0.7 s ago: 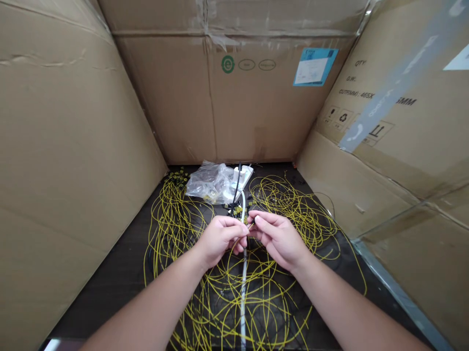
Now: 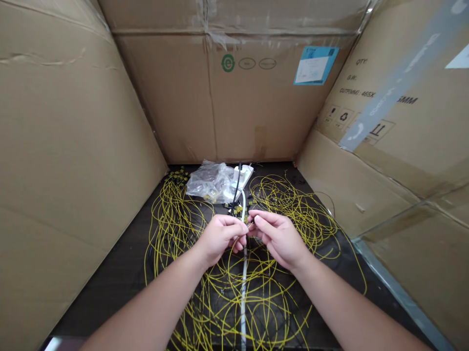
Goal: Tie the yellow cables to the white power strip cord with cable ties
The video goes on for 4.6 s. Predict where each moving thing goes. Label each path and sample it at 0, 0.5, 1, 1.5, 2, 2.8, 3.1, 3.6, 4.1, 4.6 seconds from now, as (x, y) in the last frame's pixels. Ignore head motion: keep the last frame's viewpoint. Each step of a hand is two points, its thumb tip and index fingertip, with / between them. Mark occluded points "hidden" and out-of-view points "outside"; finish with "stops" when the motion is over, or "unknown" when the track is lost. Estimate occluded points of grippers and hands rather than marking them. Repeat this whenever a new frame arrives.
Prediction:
thin yellow cable: (245, 231) (245, 227) (245, 225) stops
left hand: (248, 229)/(247, 238) (249, 229)/(247, 239) (251, 225)/(247, 232) (251, 222)/(248, 229) stops

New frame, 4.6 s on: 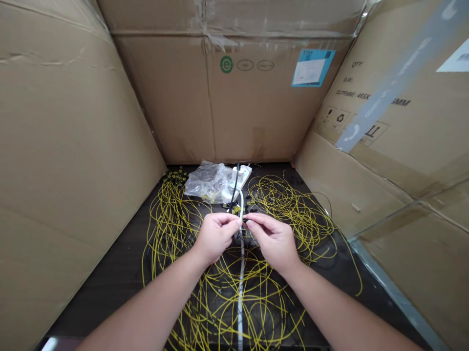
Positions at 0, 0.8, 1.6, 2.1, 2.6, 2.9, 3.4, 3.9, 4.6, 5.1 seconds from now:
right hand: (250, 224)/(244, 217) (250, 221)/(246, 216) (250, 221)/(247, 217) (250, 222)/(246, 218) (250, 222)/(246, 218) (251, 223)/(246, 217) (250, 225)/(245, 219) (249, 225)/(245, 220) (248, 223)/(248, 216) (250, 220)/(254, 209)

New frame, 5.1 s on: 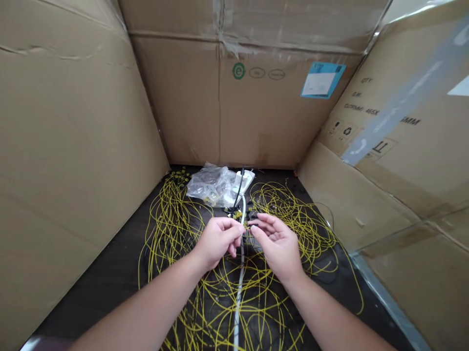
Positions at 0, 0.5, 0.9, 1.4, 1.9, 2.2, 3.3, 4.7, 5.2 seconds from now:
thin yellow cable: (244, 228) (244, 228) (245, 231) (245, 232) (249, 234) (253, 237) (249, 230) (261, 198) (249, 234)
small black connector sleeve: (249, 227) (249, 227) (248, 229) (248, 229) (248, 232) (246, 233) (246, 231) (211, 213) (245, 237)
left hand: (247, 228)/(244, 238) (247, 228)/(245, 240) (249, 230)/(244, 241) (250, 231)/(245, 243) (252, 233)/(254, 233) (249, 232)/(248, 239) (251, 233)/(249, 239) (212, 215)/(209, 220) (255, 247)/(252, 257)
right hand: (253, 227)/(257, 216) (251, 229)/(256, 217) (250, 229)/(254, 218) (253, 228)/(252, 226) (250, 236)/(252, 236) (261, 222)/(266, 230) (254, 234)/(252, 235) (302, 185)/(300, 187) (256, 235)/(251, 237)

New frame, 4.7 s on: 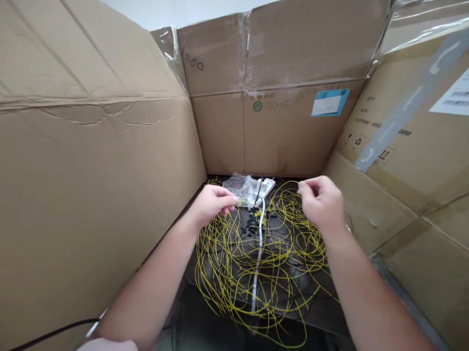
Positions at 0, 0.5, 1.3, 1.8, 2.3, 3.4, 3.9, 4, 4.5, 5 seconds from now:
thin yellow cable: (270, 193) (260, 214) (270, 210) (280, 215) (271, 222) (269, 221) (276, 230) (276, 230) (273, 238) (271, 237)
small black connector sleeve: (237, 200) (257, 215) (235, 214) (263, 211) (268, 220) (267, 221) (271, 229) stops
left hand: (237, 201)/(236, 204) (264, 221)/(262, 227) (236, 213)/(236, 215) (261, 215)/(267, 210) (267, 222)/(273, 220) (268, 221)/(274, 222) (272, 228)/(276, 234) stops
right hand: (302, 185)/(302, 187) (265, 215)/(262, 217) (307, 207)/(309, 209) (305, 232)/(304, 233) (272, 224)/(265, 219) (271, 224)/(270, 228) (277, 218)/(276, 220) (277, 218)/(276, 220) (267, 221)/(263, 220) (266, 223)/(264, 223)

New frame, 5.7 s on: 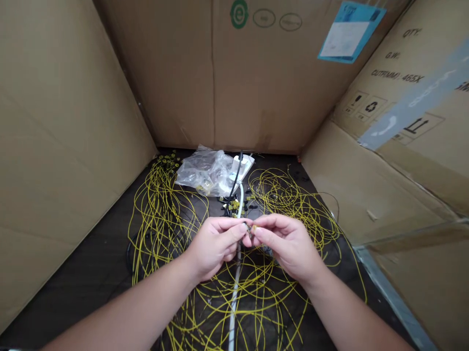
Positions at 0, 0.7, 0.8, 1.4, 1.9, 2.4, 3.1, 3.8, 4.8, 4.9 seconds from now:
small black connector sleeve: (247, 226) (247, 226) (247, 226) (247, 230) (247, 233) (249, 237) (247, 228) (248, 228) (239, 216) (237, 210)
small yellow connector: (254, 229) (251, 227) (250, 227) (252, 229) (250, 233) (252, 238) (251, 228) (252, 229) (244, 217) (243, 211)
left hand: (249, 226)/(257, 228) (249, 228)/(255, 222) (248, 229)/(256, 221) (249, 232)/(256, 247) (250, 236)/(250, 259) (249, 243)/(264, 251) (248, 231)/(253, 245) (248, 231)/(258, 227) (242, 225)/(246, 218) (241, 220)/(245, 215)
right hand: (256, 233)/(253, 227) (254, 233)/(250, 227) (255, 232)/(250, 227) (257, 234)/(248, 232) (257, 239)/(247, 238) (255, 240)/(251, 243) (253, 237)/(250, 228) (255, 237)/(251, 231) (235, 256)/(233, 245) (239, 251)/(230, 234)

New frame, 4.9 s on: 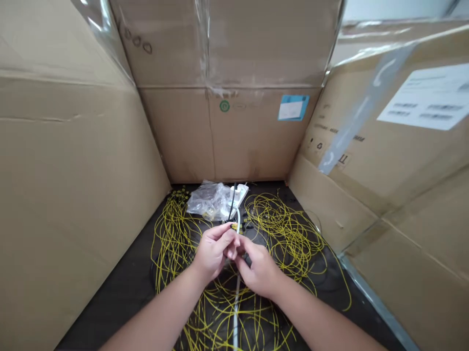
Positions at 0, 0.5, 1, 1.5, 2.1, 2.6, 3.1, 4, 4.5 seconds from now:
thin yellow cable: (234, 241) (260, 241) (205, 206) (164, 253) (169, 261) hidden hidden hidden hidden
small black connector sleeve: (232, 226) (270, 224) (199, 152) (174, 178) hidden hidden hidden hidden hidden
small yellow connector: (236, 226) (276, 226) (206, 154) (177, 179) hidden hidden hidden hidden hidden
left hand: (235, 233)/(238, 229) (270, 231)/(275, 221) (203, 165)/(207, 156) (177, 175)/(176, 174) (191, 179)/(193, 179) (234, 224)/(238, 234) (203, 218)/(196, 236) (229, 238)/(219, 251) (230, 238)/(220, 249)
right hand: (236, 259)/(229, 245) (233, 264)/(236, 227) (240, 226)/(233, 221) (273, 276)/(273, 287) (250, 257)/(243, 248) (257, 241)/(257, 249) (283, 217)/(281, 226) (217, 292)/(204, 275) (222, 291)/(214, 286)

